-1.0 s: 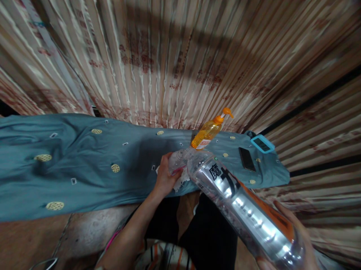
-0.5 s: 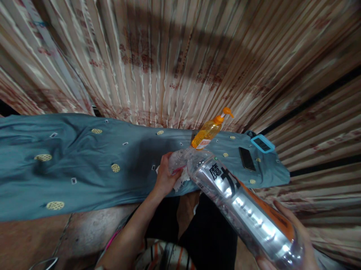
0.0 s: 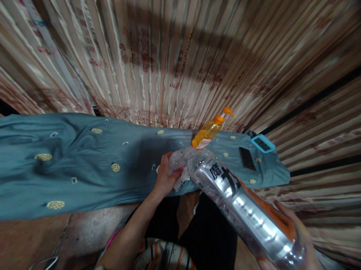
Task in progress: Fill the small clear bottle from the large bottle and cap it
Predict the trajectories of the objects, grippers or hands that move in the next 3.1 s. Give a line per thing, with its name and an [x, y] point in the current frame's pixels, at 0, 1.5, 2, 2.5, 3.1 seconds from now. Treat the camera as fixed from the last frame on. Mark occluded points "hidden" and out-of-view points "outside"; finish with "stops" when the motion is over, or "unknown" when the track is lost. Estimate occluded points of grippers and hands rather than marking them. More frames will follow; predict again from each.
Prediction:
large plastic bottle with silver and orange label: hidden [247, 210] [245, 209] [244, 208] [239, 209]

